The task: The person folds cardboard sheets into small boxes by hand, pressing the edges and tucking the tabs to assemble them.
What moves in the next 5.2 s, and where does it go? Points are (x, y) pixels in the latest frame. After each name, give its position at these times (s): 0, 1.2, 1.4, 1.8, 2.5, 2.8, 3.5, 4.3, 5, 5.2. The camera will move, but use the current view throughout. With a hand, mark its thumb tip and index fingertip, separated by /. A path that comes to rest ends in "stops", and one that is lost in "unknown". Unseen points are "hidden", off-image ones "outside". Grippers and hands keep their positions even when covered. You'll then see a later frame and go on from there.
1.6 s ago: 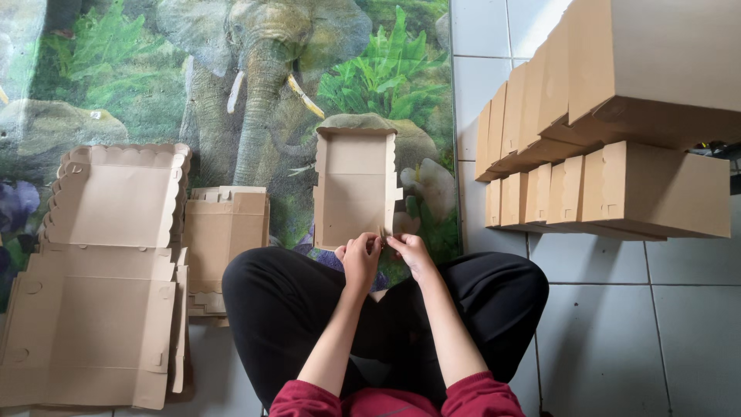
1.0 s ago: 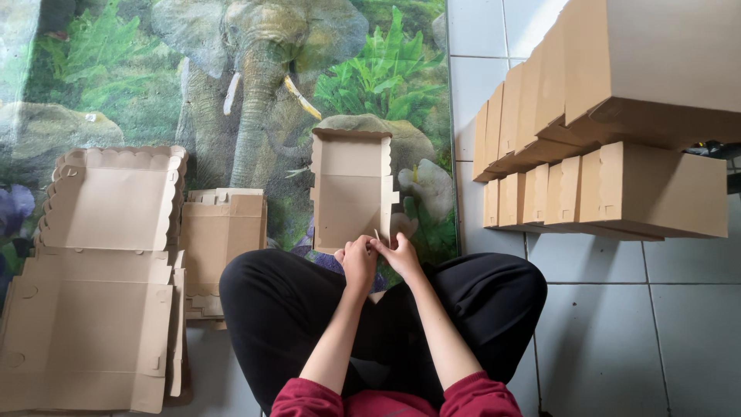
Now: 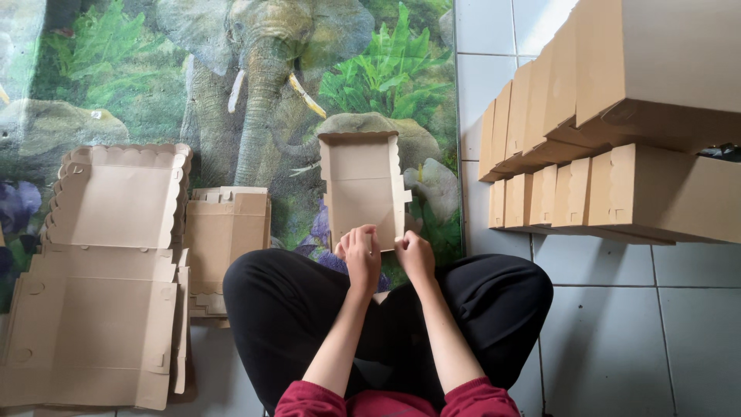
small brown cardboard box with scalloped lid: (364, 191) (384, 198) (384, 197) (386, 197) (386, 198) (384, 197) (390, 207) (391, 210) (395, 213) (396, 214)
left hand: (375, 237)/(374, 232) (367, 231)/(349, 223) (366, 217)/(353, 216) (356, 222)/(350, 220) (352, 222)/(343, 221) (351, 222)/(342, 221) (356, 223)/(345, 220) stops
right hand: (400, 241)/(404, 248) (417, 241)/(436, 215) (416, 239)/(425, 213) (371, 209)/(364, 199) (355, 193)/(354, 188) (354, 195)/(354, 191) (361, 222)/(364, 220) (360, 217)/(361, 220) (367, 220)/(366, 220) (364, 225)/(366, 222)

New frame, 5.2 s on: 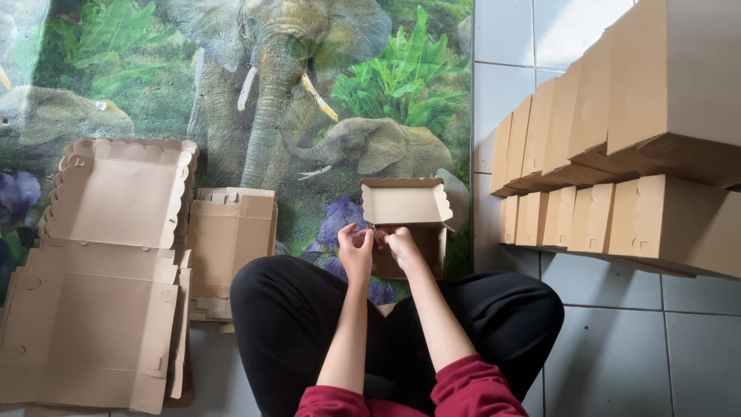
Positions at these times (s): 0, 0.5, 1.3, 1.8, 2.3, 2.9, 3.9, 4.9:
small brown cardboard box with scalloped lid: (408, 225) (407, 227) (390, 213) (390, 211) (381, 207) (376, 202) (368, 213) (370, 214)
left hand: (371, 232)/(356, 225) (348, 233)/(354, 228) (339, 237)/(338, 229) (424, 269)/(414, 250) (406, 265)/(419, 236) (389, 260)/(400, 244) (398, 265)/(400, 249) (401, 225)/(397, 222)
right hand: (374, 233)/(375, 230) (371, 229)/(377, 233) (386, 197)/(385, 202) (424, 242)/(429, 231) (417, 222)/(423, 218) (417, 219)/(418, 228) (401, 231)/(406, 232) (404, 229)/(413, 222)

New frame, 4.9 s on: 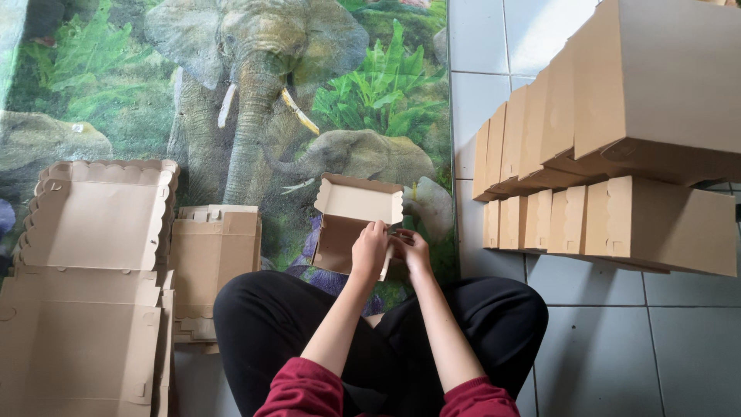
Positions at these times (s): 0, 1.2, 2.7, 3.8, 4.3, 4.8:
left hand: (387, 234)/(382, 232) (380, 248)/(379, 244) (383, 249)/(383, 246) (375, 239)/(372, 242) (381, 241)/(379, 240) (380, 238)/(379, 241)
right hand: (390, 238)/(398, 231) (386, 241)/(392, 234) (384, 240)/(392, 234) (380, 238)/(390, 241) (386, 242)/(389, 253) (388, 241)/(391, 253)

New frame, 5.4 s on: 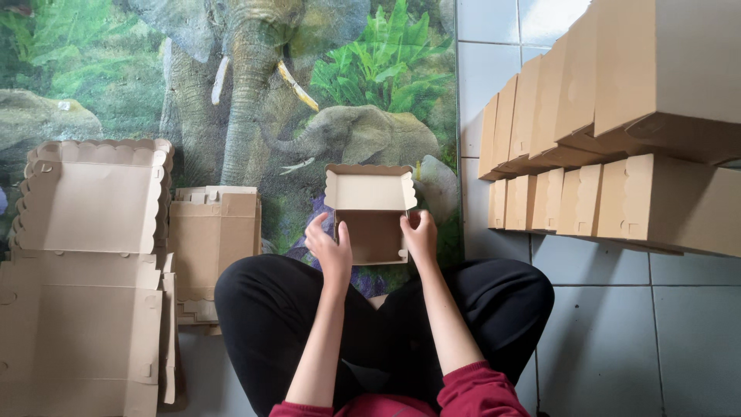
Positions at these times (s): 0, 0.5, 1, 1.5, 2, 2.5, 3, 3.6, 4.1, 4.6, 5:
small brown cardboard box with scalloped lid: (370, 214) (383, 207) (382, 208) (384, 200) (382, 215) (382, 216) (347, 196) (362, 215) (356, 213) (357, 212) (362, 210)
left hand: (341, 225)/(327, 217) (354, 238)/(336, 224) (343, 246)/(339, 224) (338, 234)/(339, 215) (317, 222)/(328, 217) (345, 231)/(336, 227) (329, 229)/(325, 229) (384, 260)/(386, 272) (369, 270)/(367, 260) (368, 269)/(368, 261) (377, 265)/(375, 260)
right hand: (403, 217)/(413, 220) (419, 219)/(418, 212) (414, 218)/(414, 214) (418, 208)/(421, 201) (432, 221)/(418, 207) (424, 250)/(408, 263) (397, 273)/(378, 281) (383, 259)/(388, 241) (377, 260)/(383, 244) (374, 259)/(379, 245) (378, 252)/(380, 246)

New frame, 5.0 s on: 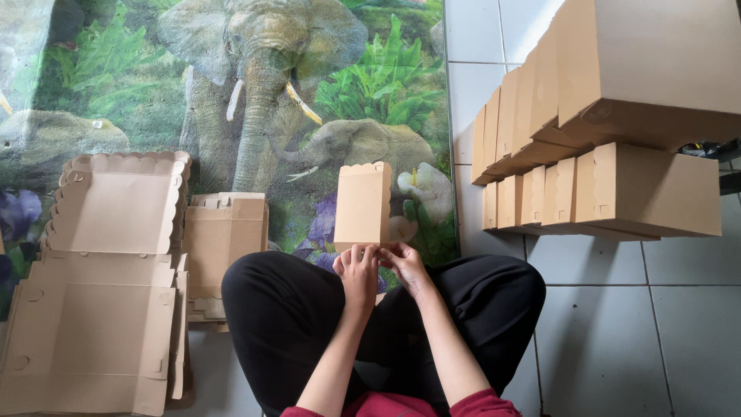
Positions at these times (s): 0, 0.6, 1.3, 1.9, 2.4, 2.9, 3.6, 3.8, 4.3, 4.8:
small brown cardboard box with scalloped lid: (362, 207) (365, 208) (363, 208) (364, 206) (366, 208) (369, 209) (388, 213) (392, 214) (396, 216) (392, 211)
left hand: (377, 258)/(375, 253) (380, 255)/(377, 257) (376, 253)/(375, 254) (381, 252)/(380, 254) (386, 254)/(362, 245) (385, 249)/(362, 219) (395, 260)/(378, 226) (396, 262)/(382, 229) (393, 261)/(381, 230) (376, 250)/(363, 224)

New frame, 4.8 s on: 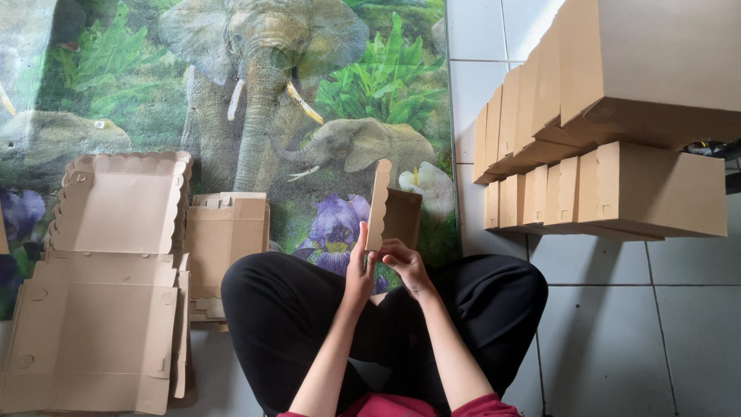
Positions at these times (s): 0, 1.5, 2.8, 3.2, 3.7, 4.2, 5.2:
small brown cardboard box with scalloped lid: (393, 211) (391, 208) (392, 203) (385, 217) stops
left hand: (377, 250)/(363, 224) (389, 251)/(382, 226) (333, 242)/(323, 240) (379, 250)/(378, 236) (379, 257)/(375, 257) (387, 256)/(380, 258) (391, 259)/(385, 262)
right hand: (380, 256)/(378, 253) (391, 250)/(392, 249) (423, 160)/(430, 157) (407, 234)/(409, 235) (390, 259)/(391, 258) (393, 253)/(396, 254) (394, 257)/(398, 259)

